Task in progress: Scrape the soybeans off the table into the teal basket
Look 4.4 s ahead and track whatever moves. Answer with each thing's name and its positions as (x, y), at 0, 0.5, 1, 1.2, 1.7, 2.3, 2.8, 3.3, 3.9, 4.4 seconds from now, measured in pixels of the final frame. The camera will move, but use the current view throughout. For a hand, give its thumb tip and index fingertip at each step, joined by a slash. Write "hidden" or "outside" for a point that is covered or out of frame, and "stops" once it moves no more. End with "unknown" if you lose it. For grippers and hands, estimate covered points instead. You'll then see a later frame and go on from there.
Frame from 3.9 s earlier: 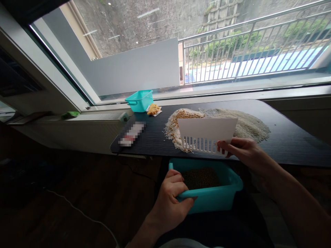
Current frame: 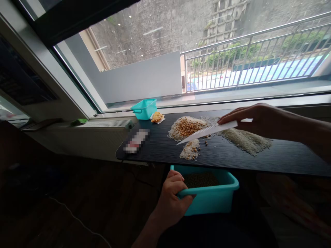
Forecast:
white slotted plastic scraper: (207, 132) (259, 135) (246, 148) (247, 160) (232, 147) (216, 143) (222, 148) (223, 155) (220, 145) (218, 144)
teal basket with soybeans: (204, 187) (219, 192) (224, 194) (226, 194) (216, 193) (210, 193) stops
left hand: (190, 190)/(183, 200) (204, 192)/(196, 203) (208, 194)/(202, 206) (211, 194)/(202, 206) (200, 196)/(192, 208) (193, 196)/(188, 208) (195, 196)/(189, 209) stops
right hand: (225, 123)/(225, 123) (262, 150)/(266, 154) (256, 167)/(256, 166) (260, 176)/(259, 173) (241, 159)/(240, 159) (224, 153)/(226, 156) (232, 160)/(232, 162) (237, 168)/(233, 165) (229, 156)/(231, 159) (227, 154)/(228, 159)

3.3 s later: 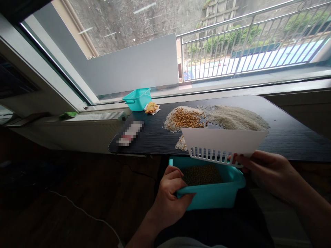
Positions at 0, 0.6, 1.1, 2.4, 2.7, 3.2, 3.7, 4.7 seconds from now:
white slotted plastic scraper: (220, 145) (217, 134) (215, 133) (217, 137) (216, 137) (220, 133) (213, 136) (212, 134)
right hand: (235, 157)/(229, 154) (226, 145)/(227, 148) (224, 143)/(225, 148) (229, 149)/(228, 151) (226, 149)/(223, 151) (226, 143)/(227, 147) (222, 145)/(222, 149) (222, 144)/(222, 149)

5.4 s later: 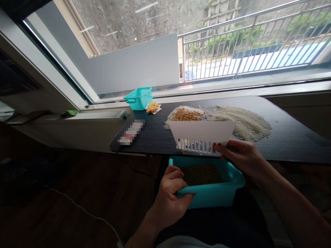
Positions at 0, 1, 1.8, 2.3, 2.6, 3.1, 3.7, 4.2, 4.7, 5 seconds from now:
white slotted plastic scraper: (201, 136) (229, 137) (226, 125) (223, 129) (218, 133) (217, 132) (221, 134) (218, 134) (218, 137) (214, 142)
small clump of soybeans and rice: (184, 144) (187, 138) (188, 139) (186, 139) (185, 141) (185, 141) (184, 141) (184, 142) stops
right hand: (214, 146)/(212, 148) (234, 153)/(233, 152) (230, 136)/(233, 139) (231, 141)/(232, 144) (230, 144)/(229, 146) (229, 143)/(227, 145) (232, 146)/(231, 149) (229, 144)/(228, 147) (229, 148)/(226, 150) (229, 154)/(225, 154)

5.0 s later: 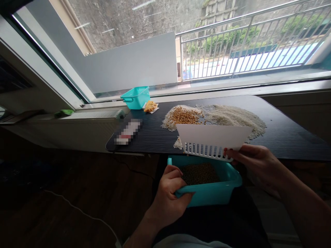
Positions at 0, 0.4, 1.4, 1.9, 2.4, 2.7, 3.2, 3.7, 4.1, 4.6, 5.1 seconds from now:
white slotted plastic scraper: (211, 141) (200, 140) (230, 131) (214, 132) (230, 126) (205, 124) (202, 127) (211, 131) (211, 134) (207, 139) (206, 139)
small clump of soybeans and rice: (179, 143) (179, 143) (184, 136) (182, 138) (184, 136) (181, 139) (181, 140) (181, 141) (180, 142) (179, 144) (178, 144)
right hand: (225, 152)/(221, 152) (211, 152)/(211, 157) (230, 145)/(230, 151) (218, 146)/(220, 154) (228, 137)/(228, 145) (210, 134)/(214, 143) (211, 136)/(214, 144) (217, 142)/(220, 147) (220, 145)/(223, 151) (217, 147)/(221, 152) (216, 149)/(216, 151)

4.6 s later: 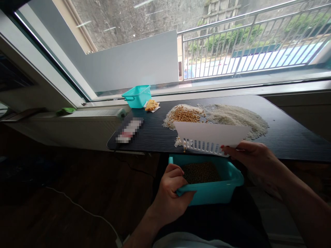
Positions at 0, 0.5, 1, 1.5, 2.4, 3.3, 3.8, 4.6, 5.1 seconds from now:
white slotted plastic scraper: (209, 138) (208, 139) (210, 139) (208, 139) (220, 132) (212, 135) (208, 139) (225, 131) (200, 130)
small clump of soybeans and rice: (180, 143) (180, 143) (180, 143) (180, 143) (183, 138) (181, 141) (179, 143) (184, 137) (181, 139)
right hand: (219, 146)/(222, 152) (219, 149)/(218, 151) (222, 151)/(219, 151) (221, 150)/(220, 151) (226, 144)/(230, 152) (221, 146)/(224, 152) (219, 151)/(217, 154) (227, 144)/(229, 151) (208, 140)/(211, 147)

